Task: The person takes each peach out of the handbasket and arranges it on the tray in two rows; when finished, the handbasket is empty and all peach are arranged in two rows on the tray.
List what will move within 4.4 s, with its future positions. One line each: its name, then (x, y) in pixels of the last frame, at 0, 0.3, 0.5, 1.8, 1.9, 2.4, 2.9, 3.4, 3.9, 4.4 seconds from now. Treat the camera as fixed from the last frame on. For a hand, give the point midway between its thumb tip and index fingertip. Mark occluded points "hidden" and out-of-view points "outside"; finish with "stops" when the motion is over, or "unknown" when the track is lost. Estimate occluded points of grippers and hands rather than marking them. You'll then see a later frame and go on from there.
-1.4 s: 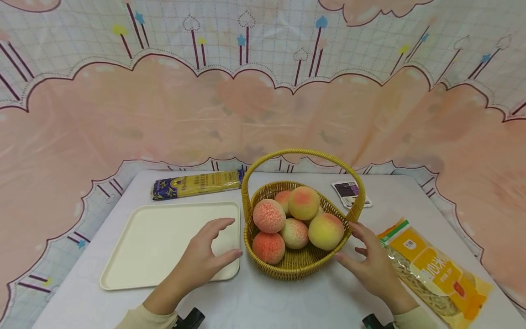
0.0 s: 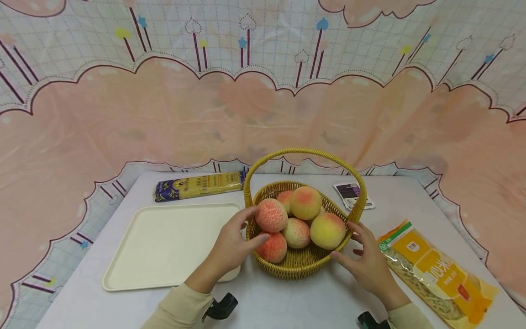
pink speckled peach: (271, 216) (271, 216) (272, 215) (275, 218) (275, 218) (268, 226) (242, 231) (210, 230) (189, 229) (166, 228)
left hand: (259, 220) (264, 217) (266, 215) (272, 213) (272, 214) (267, 223) (238, 228) (207, 225) (185, 225) (162, 225)

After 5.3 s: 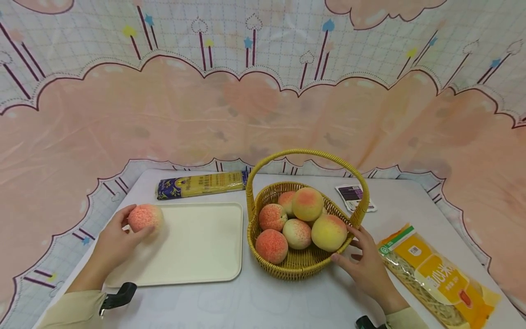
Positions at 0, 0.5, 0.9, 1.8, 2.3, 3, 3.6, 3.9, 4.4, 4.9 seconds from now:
pink speckled peach: (145, 220) (143, 218) (143, 216) (143, 212) stops

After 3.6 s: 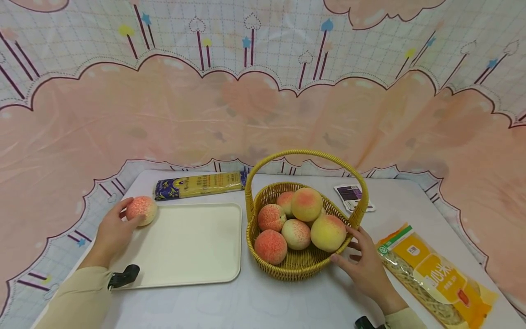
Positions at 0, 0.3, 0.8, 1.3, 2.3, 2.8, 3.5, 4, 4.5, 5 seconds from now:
left hand: (132, 205) (136, 200) (174, 224) (202, 238) (253, 239) (286, 222) (297, 199) (299, 194) (303, 199) (302, 198)

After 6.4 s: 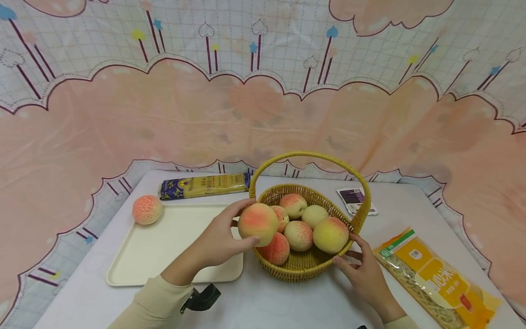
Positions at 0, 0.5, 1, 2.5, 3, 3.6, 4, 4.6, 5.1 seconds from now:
yellow peach with red blush: (258, 225) (220, 213) (191, 203) (171, 206) (175, 208) stops
left hand: (253, 218) (213, 210) (184, 199) (164, 201) (168, 203) stops

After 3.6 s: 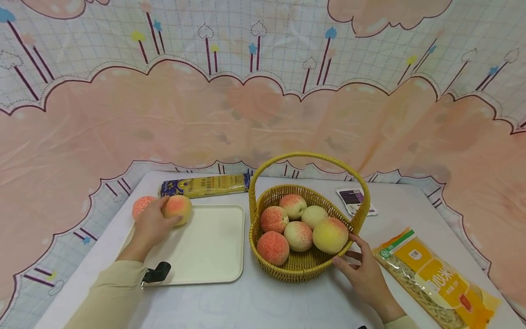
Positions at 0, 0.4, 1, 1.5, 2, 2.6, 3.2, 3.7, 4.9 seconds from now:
left hand: (170, 206) (171, 207) (170, 202) (169, 203) (168, 203) (173, 200) (212, 216) (256, 225) (310, 217)

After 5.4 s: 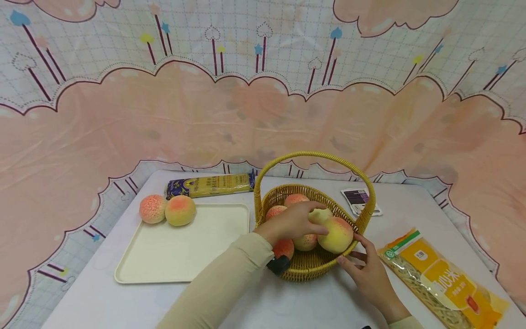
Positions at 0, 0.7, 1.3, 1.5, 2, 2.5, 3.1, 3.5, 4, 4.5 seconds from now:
large yellow peach with red blush: (335, 235) (335, 235) (335, 235) (335, 235) (334, 231) (329, 230) (317, 236) (301, 241) (269, 232) (230, 220)
left hand: (323, 219) (330, 224) (333, 227) (333, 227) (329, 221) (326, 222) (312, 229) (295, 234) (263, 225) (222, 214)

